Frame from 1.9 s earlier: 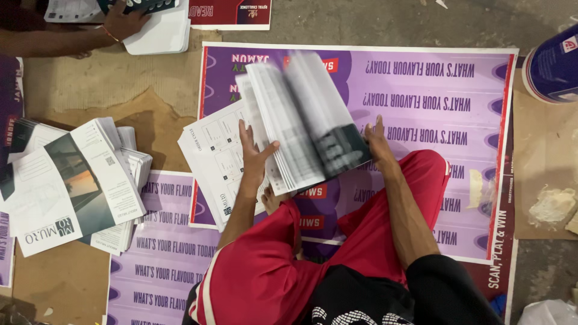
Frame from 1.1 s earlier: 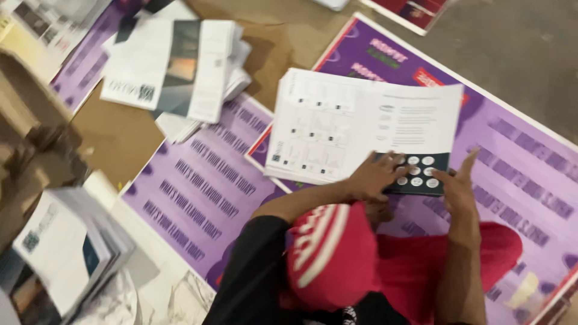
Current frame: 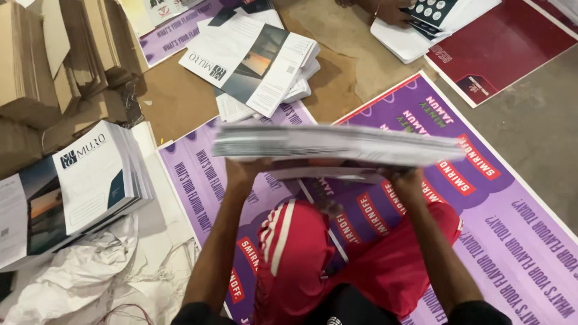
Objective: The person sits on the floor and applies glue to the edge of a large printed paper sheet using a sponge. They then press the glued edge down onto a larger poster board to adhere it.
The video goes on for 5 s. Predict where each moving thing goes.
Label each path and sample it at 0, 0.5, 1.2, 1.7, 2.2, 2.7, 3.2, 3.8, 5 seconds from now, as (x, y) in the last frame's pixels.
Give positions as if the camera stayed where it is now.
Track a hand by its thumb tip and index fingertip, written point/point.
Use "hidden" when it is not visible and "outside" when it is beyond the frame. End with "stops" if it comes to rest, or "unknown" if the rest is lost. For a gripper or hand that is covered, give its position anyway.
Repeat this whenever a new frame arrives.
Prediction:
stack of white printed folder sheets: (336, 152) (334, 109) (298, 137) (305, 145) (294, 141) (270, 126) (296, 156) (241, 105) (144, 106)
left hand: (272, 155)/(263, 140) (266, 142)/(252, 130) (277, 176)/(270, 162) (223, 191)/(217, 186) (227, 173)/(215, 168) (277, 179)/(248, 172) (265, 190)/(257, 186) (238, 176)/(225, 173) (158, 143)/(153, 151)
right hand: (377, 167)/(389, 152) (379, 123)/(424, 107) (362, 141)/(393, 114) (385, 154)/(420, 103) (340, 141)/(334, 109) (310, 119)/(302, 81) (336, 149)/(350, 116) (292, 108)/(296, 84) (241, 69)/(202, 39)

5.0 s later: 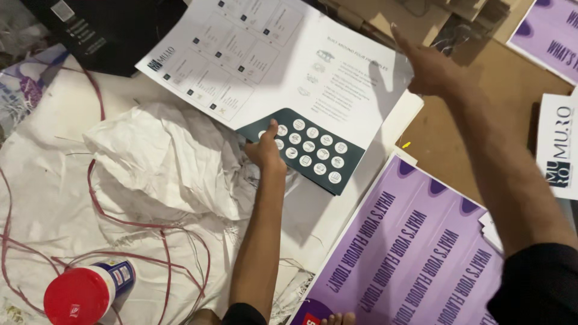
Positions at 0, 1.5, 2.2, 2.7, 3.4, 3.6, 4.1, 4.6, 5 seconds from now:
stack of white printed folder sheets: (284, 77) (268, 19) (268, 16) (256, 24) (167, 66) (226, 149) stops
stack of white printed folder sheets: (560, 144) (560, 144) (560, 144) (560, 144) (560, 144) (560, 144) (560, 144) (500, 109) outside
left hand: (274, 123)/(264, 126) (258, 64)/(256, 67) (267, 83)/(242, 74) (260, 92)/(233, 85) (255, 144)/(254, 142) (234, 146)/(234, 149) (420, 204)/(415, 193) (465, 177)/(458, 184) outside
right hand: (412, 85)/(393, 28) (397, 42)/outside (411, 50)/outside (387, 40)/(364, 2) (398, 180)/(391, 152) (415, 202)/(425, 168) (480, 250)/(539, 228) (538, 254)/outside outside

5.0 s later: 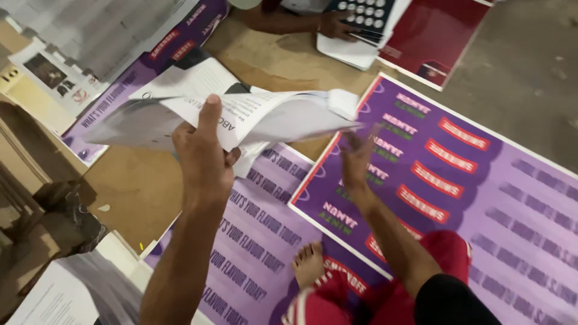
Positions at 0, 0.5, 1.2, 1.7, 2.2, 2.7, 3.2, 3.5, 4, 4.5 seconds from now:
stack of white printed folder sheets: (226, 117) (536, 251) (495, 260) (469, 260) (476, 265) (480, 269) (479, 269) (483, 268) (490, 269) (487, 263)
left hand: (212, 100)/(222, 111) (371, 210)/(385, 194) (326, 217)/(309, 202) (325, 189)/(314, 170) (321, 197)/(315, 159) (367, 207)/(367, 178) (372, 197)/(378, 191) (371, 199)/(372, 173) (382, 204)/(370, 185) (348, 166)/(325, 180)
right hand: (340, 139)/(379, 125) (494, 262)/(572, 262) (390, 186)/(432, 138) (427, 215)/(473, 175) (417, 213)/(423, 169) (378, 209)/(421, 163) (381, 200)/(409, 165) (389, 201)/(422, 174) (387, 200)/(422, 165) (388, 210)/(414, 181)

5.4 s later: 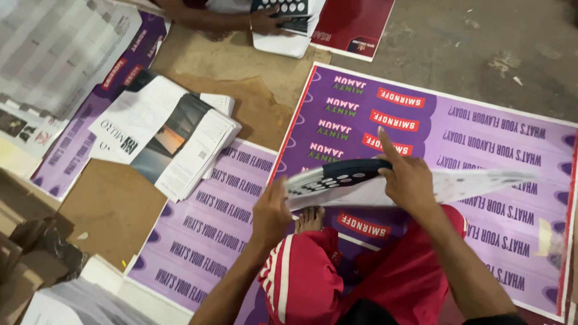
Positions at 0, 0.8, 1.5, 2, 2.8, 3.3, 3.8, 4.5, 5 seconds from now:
stack of white printed folder sheets: (402, 181) (410, 199) (408, 193) (514, 175) (404, 222) (402, 201) (379, 222) (362, 214) (369, 201)
left hand: (285, 194)/(288, 180) (319, 190)/(309, 184) (277, 199)/(242, 188) (373, 168)/(364, 147) (319, 176)/(324, 146) (310, 173)/(311, 167) (304, 175)/(305, 172) (299, 177)/(297, 173) (303, 183)/(299, 177)
right hand: (380, 171)/(383, 130) (337, 184)/(336, 152) (346, 192)/(350, 149) outside (515, 278)/(570, 261) (488, 266)/(548, 257) (475, 276)/(498, 268) (446, 271)/(464, 258) (449, 286)/(491, 268)

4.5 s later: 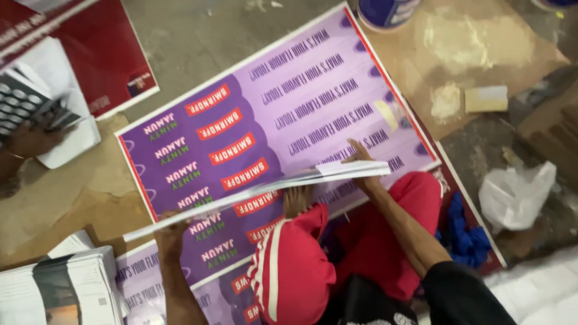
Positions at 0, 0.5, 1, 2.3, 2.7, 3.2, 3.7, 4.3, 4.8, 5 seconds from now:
stack of white printed folder sheets: (262, 191) (258, 173) (266, 156) (263, 153) (266, 154) (275, 155) (283, 150) (283, 146) (295, 149) (295, 149)
left hand: (190, 219)/(184, 217) (202, 214)/(194, 213) (203, 207)/(200, 203) (208, 208)/(202, 211) (212, 214)/(205, 216) (256, 199)/(236, 184) (282, 192)/(265, 165) (279, 188)/(262, 165) (272, 203)/(252, 178) (309, 194)/(297, 158)
right hand: (348, 165)/(350, 145) (359, 173)/(368, 135) (355, 159)/(369, 129) (348, 174)/(367, 128) (346, 165)/(368, 115) (355, 161)/(393, 146) (353, 158)/(397, 137) (352, 157)/(396, 130) (368, 279)/(347, 243) (366, 278)/(358, 233)

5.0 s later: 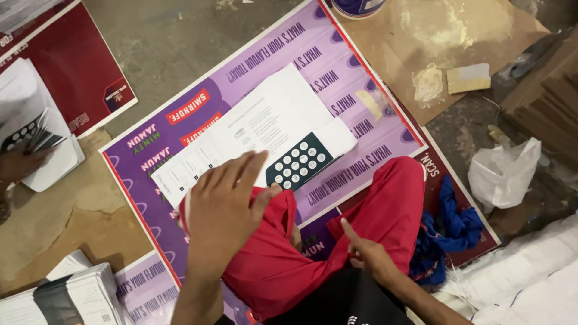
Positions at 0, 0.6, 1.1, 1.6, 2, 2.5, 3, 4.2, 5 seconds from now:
stack of white printed folder sheets: (257, 144) (257, 144) (257, 144) (257, 144) (266, 145) (269, 133) (261, 142) (250, 170) (263, 158)
left hand: (277, 188)/(262, 154) (288, 191)/(275, 157) (268, 185)/(252, 153) (236, 134)/(227, 115) (269, 122)/(259, 101) (261, 109)/(254, 86) (255, 154)/(231, 132) (249, 218)/(248, 214) (248, 214)/(240, 204)
right hand: (355, 265)/(343, 222) (357, 249)/(336, 211) (341, 253)/(344, 236) (327, 220)/(359, 190) (324, 168)/(354, 161) (324, 161)/(357, 155) (324, 168)/(364, 160) (319, 178)/(360, 165) (320, 166)/(366, 150)

